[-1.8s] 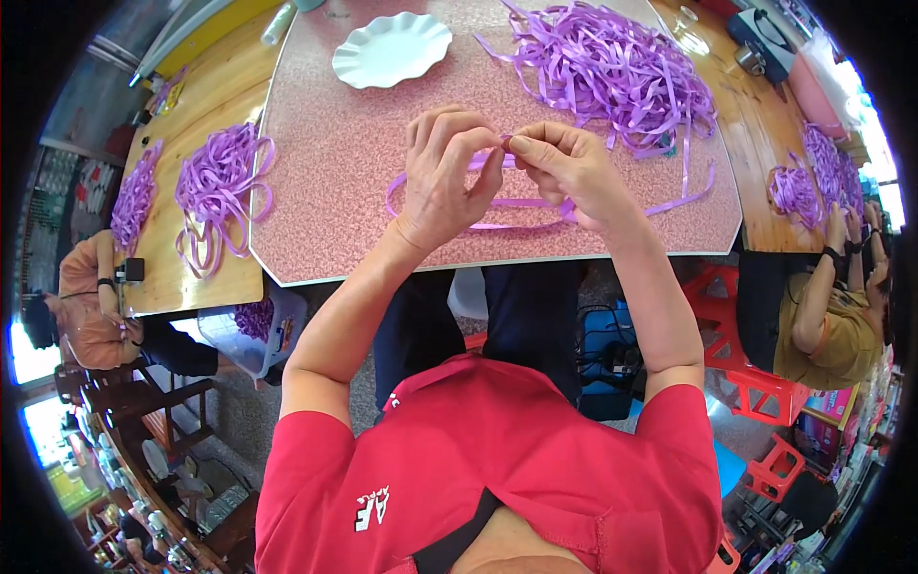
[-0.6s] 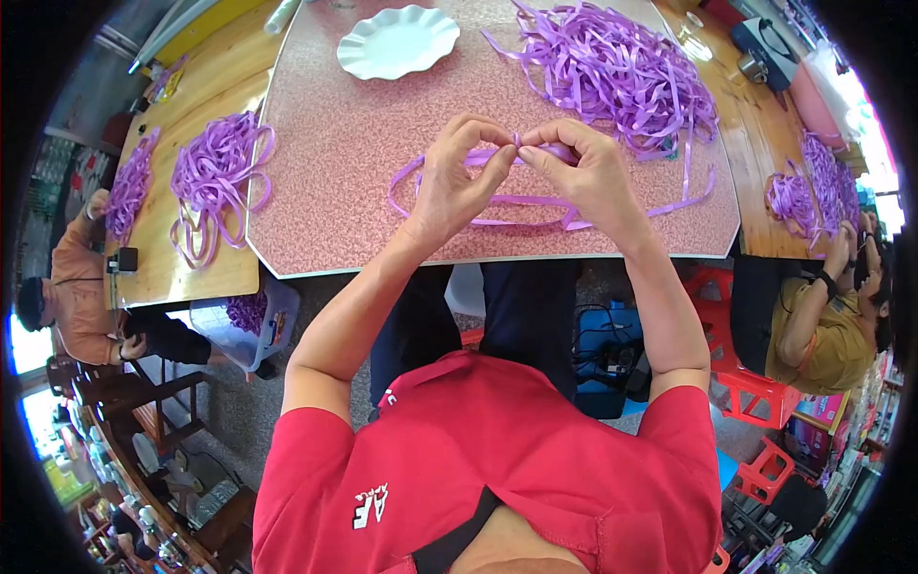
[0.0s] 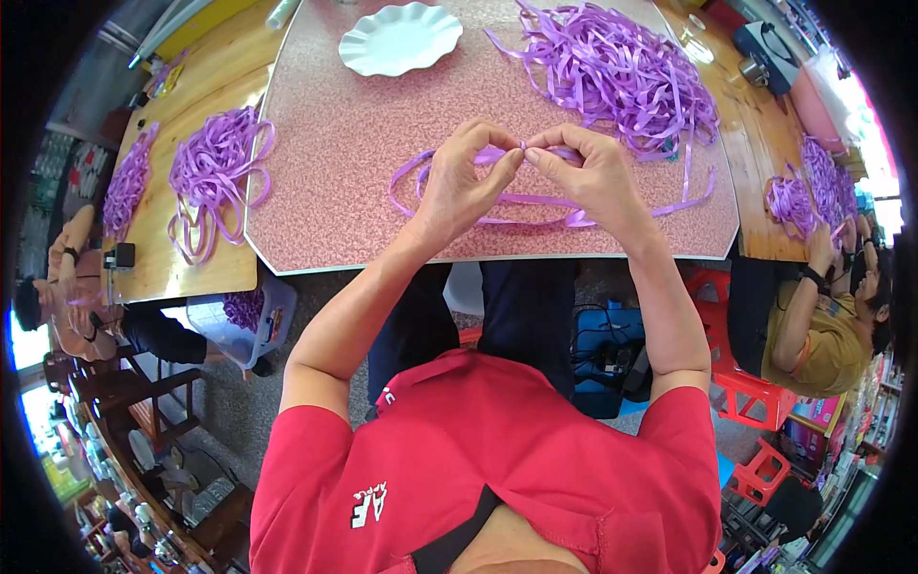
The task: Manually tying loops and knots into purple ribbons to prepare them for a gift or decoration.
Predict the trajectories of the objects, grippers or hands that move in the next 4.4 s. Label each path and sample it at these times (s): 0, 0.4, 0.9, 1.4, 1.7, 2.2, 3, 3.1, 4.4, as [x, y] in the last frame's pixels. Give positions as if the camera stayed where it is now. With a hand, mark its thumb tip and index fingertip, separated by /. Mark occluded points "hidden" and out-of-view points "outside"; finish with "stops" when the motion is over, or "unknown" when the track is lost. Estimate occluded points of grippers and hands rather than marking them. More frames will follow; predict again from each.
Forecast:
left hand: [519, 159]/[510, 150] [519, 162]/[512, 153] [520, 165]/[511, 157] [520, 170]/[515, 163] [525, 170]/[518, 166] [526, 171]/[522, 170] [526, 171]/[522, 168] [526, 171]/[521, 167] [517, 173]/[509, 164]
right hand: [534, 156]/[531, 148] [539, 160]/[536, 151] [536, 163]/[532, 158] [534, 164]/[533, 160] [536, 166]/[535, 162] [544, 173]/[539, 159] [547, 173]/[542, 160] [546, 173]/[540, 160] [534, 171]/[532, 166]

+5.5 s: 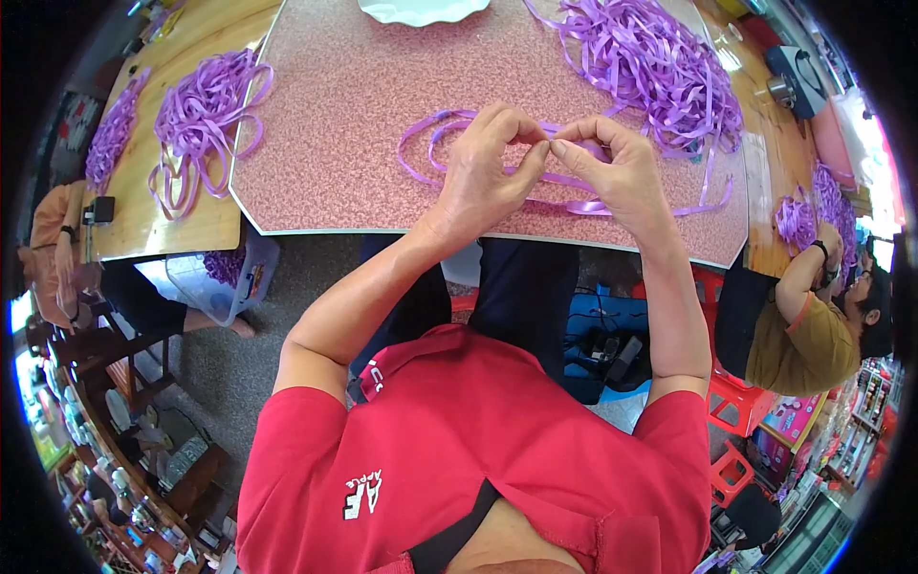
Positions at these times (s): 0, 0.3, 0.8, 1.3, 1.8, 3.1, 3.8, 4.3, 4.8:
purple satin ribbon: [585, 208] [584, 209] [579, 211] [578, 211] [550, 206] [466, 207] [510, 175] [524, 155] [550, 173]
right hand: [558, 149]/[557, 140] [560, 146]/[557, 134] [568, 147]/[564, 143] [560, 150]/[557, 148] [530, 158]/[529, 155] [598, 267]/[592, 251] [666, 234]/[665, 239] [712, 241]/[706, 237] [649, 264]/[659, 246]

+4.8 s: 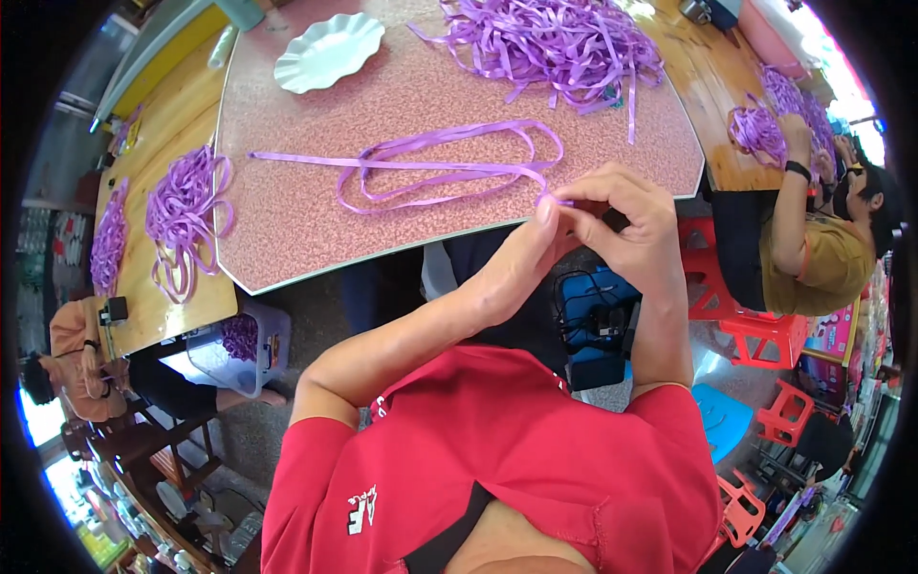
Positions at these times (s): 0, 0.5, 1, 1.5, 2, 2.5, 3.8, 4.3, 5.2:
purple satin ribbon: [445, 166] [423, 165] [435, 127] [464, 192] [478, 191] [463, 239] [473, 200] [477, 198] [453, 119]
left hand: [563, 220]/[588, 189] [483, 153]/[536, 129] [261, 137]/[289, 115] [442, 171]/[459, 169] [456, 179]/[466, 175] [450, 178]/[452, 165] [461, 192]/[454, 184] [465, 185]/[460, 179] [381, 148]/[381, 140]
right hand: [569, 210]/[567, 188] [557, 198]/[553, 173] [728, 189]/[721, 180] [494, 169]/[483, 149] [470, 161]/[465, 134] [494, 174]/[488, 145] [481, 190]/[466, 166] [483, 181]/[472, 165] [552, 138]/[536, 87]

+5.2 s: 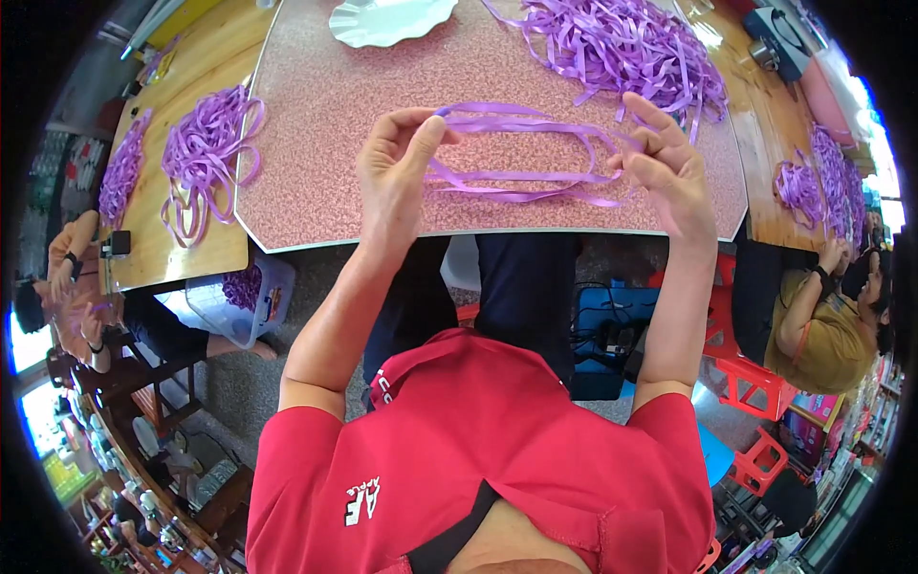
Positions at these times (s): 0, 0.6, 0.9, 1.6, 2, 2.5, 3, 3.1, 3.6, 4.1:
purple satin ribbon: hidden [583, 92] [627, 36] [516, 97] [478, 53] [503, 57] [496, 73] [499, 83] [501, 108] [509, 122]
left hand: [442, 125]/[442, 116] [434, 152]/[421, 131] [466, 140]/[458, 119] [454, 122]/[461, 139] [478, 52]/[490, 80] [403, 33]/[382, 20] [441, 25]/[461, 71] [473, 46]/[487, 106] [485, 100]/[493, 118] [474, 133]/[478, 133]
right hand: [622, 158]/[615, 101] [582, 68]/[592, 70] [617, 18]/[618, 17] [564, 92]/[562, 88] [486, 70]/[470, 34] [518, 55]/[523, 51] [520, 70]/[525, 62] [521, 79]/[526, 69] [519, 111]/[521, 99] [537, 118]/[530, 117]

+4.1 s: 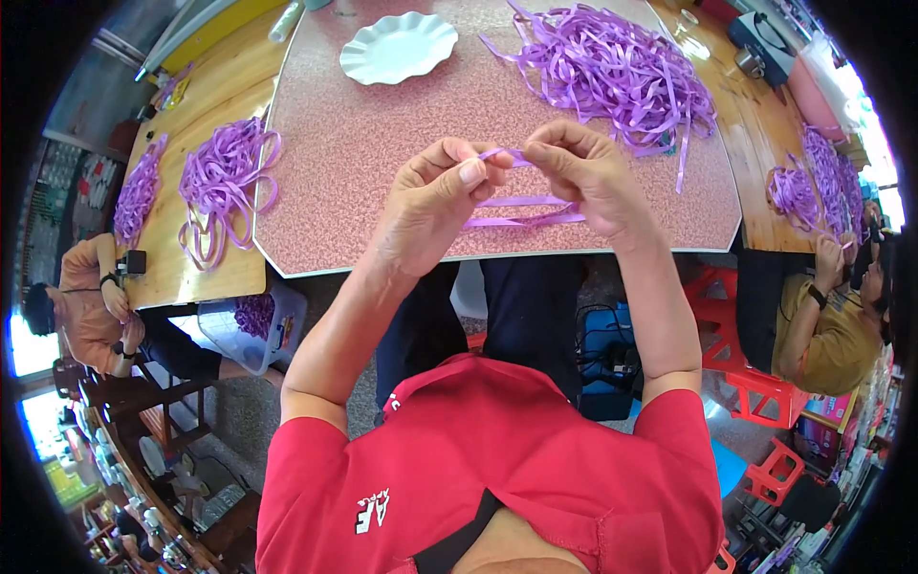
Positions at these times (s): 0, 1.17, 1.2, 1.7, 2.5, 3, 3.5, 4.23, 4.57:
left hand: [477, 165]/[480, 164] [501, 175]/[504, 184] [489, 168]/[498, 180] [505, 182]/[492, 169] [496, 203]/[494, 188] [495, 189]/[483, 175] [479, 150]/[482, 157] [494, 166]/[488, 162] [502, 168]/[499, 168]
right hand: [533, 149]/[527, 148] [526, 155]/[517, 151] [527, 155]/[518, 151] [512, 157]/[506, 168] [502, 165]/[500, 180] [510, 160]/[496, 155] [507, 171]/[504, 162] [522, 171]/[521, 166] [522, 169]/[512, 175]

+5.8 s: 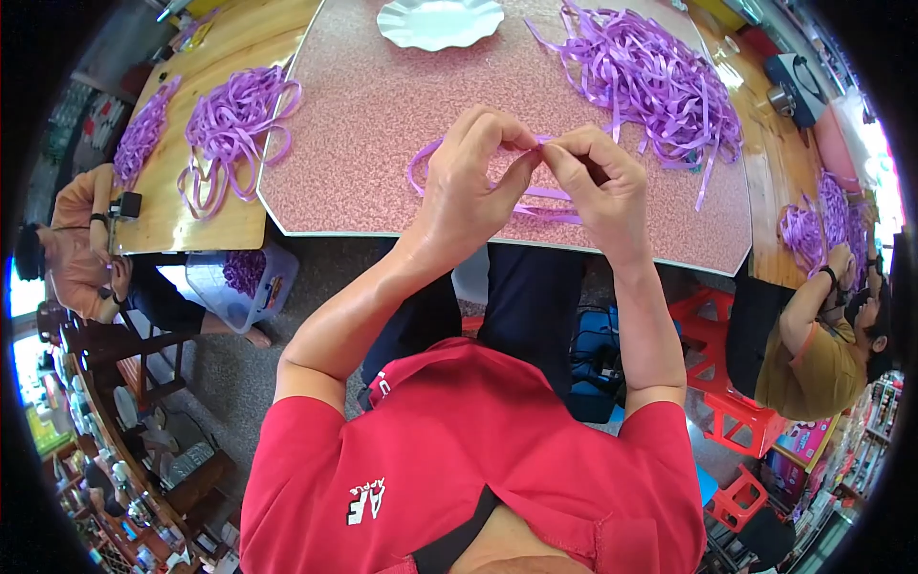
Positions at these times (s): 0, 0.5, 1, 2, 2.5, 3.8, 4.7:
purple satin ribbon: [541, 146] [542, 144] [543, 143] [583, 156] [597, 158] [615, 168] [601, 196]
left hand: [533, 161]/[525, 144] [532, 159]/[531, 134] [529, 159]/[529, 136] [538, 153]/[538, 147] [553, 160]/[550, 156] [566, 168]/[568, 164] [567, 166]/[565, 161]
right hand: [552, 153]/[546, 153] [556, 142]/[545, 146] [553, 143]/[546, 148] [561, 156]/[558, 146] [580, 159]/[575, 151] [586, 165]/[585, 155] [590, 158]/[586, 152]

